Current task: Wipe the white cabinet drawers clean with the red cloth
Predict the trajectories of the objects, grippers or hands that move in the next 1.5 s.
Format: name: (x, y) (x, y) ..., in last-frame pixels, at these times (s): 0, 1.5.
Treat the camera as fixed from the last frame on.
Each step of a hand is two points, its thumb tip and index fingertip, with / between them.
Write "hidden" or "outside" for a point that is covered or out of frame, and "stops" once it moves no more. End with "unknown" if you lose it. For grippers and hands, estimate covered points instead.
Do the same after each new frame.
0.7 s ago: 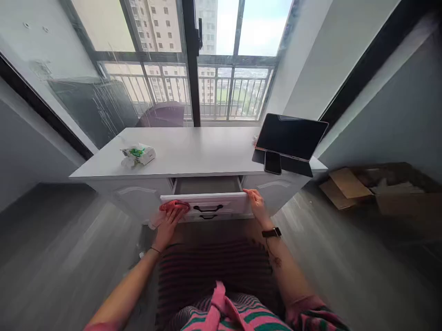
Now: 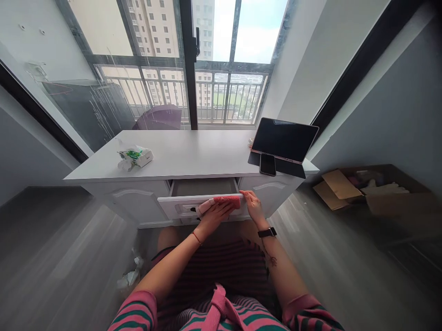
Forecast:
red and pink cloth: (221, 203) (171, 250)
left hand: (223, 215)/(234, 207) (165, 257)/(162, 256)
right hand: (247, 192)/(238, 192) (206, 212)/(203, 209)

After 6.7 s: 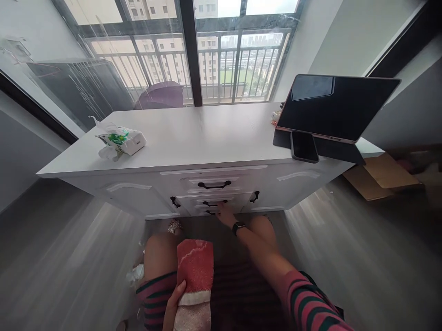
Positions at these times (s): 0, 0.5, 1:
red and pink cloth: hidden (203, 287) (210, 241)
white drawer with black handle: (214, 201) (214, 219) hidden
right hand: (218, 213)/(213, 204) (219, 230)/(214, 223) unknown

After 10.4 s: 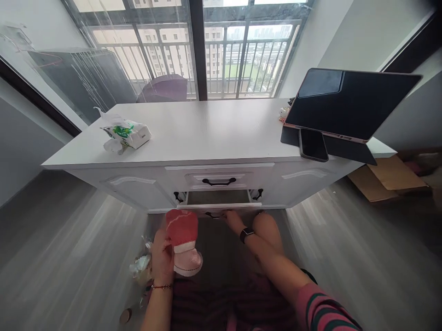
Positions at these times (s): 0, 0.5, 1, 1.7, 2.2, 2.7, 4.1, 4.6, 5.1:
red and pink cloth: hidden (188, 237) (194, 239) (233, 311) (228, 307) (209, 277) (174, 271) (172, 270) hidden
white drawer with black handle: (219, 178) (219, 178) (219, 178) (219, 178) (219, 178) (219, 178) (219, 208) (219, 225) (221, 230)
white drawer with black handle: (218, 211) (216, 198) (217, 197) (217, 197) (217, 197) (217, 197) hidden hidden hidden
right hand: (221, 217)/(220, 217) (219, 201)/(220, 203) (224, 216)/(223, 217) (243, 304)/(235, 289) (236, 307)/(230, 278) (226, 271)/(219, 259) (219, 221)/(216, 215) (218, 241)/(216, 232) (220, 253)/(216, 242)

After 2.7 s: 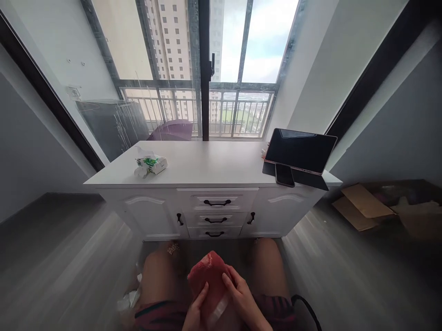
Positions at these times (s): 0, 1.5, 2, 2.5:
red and pink cloth: (210, 285) (186, 263) (185, 261) hidden
white drawer with black handle: (217, 200) (219, 224) (219, 239) (221, 243)
left hand: (210, 283)/(216, 278) (185, 247)/(191, 260) (184, 243)/(186, 257) unknown
right hand: (224, 274)/(218, 266) (218, 234)/(216, 230) (218, 252)/(216, 245) (219, 262)/(216, 253)

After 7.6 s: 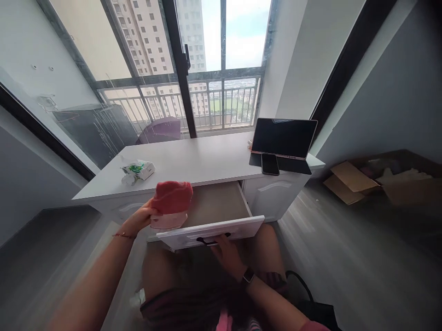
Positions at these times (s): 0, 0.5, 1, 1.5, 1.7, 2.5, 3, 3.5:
red and pink cloth: hidden hidden (165, 231) (212, 217) (232, 217) (206, 236) (179, 227) (229, 217)
white drawer with black handle: (213, 234) (211, 220) (211, 222) stops
right hand: (213, 247)/(212, 242) (212, 230)/(210, 227) (248, 220)/(246, 209) (250, 209)/(245, 204) stops

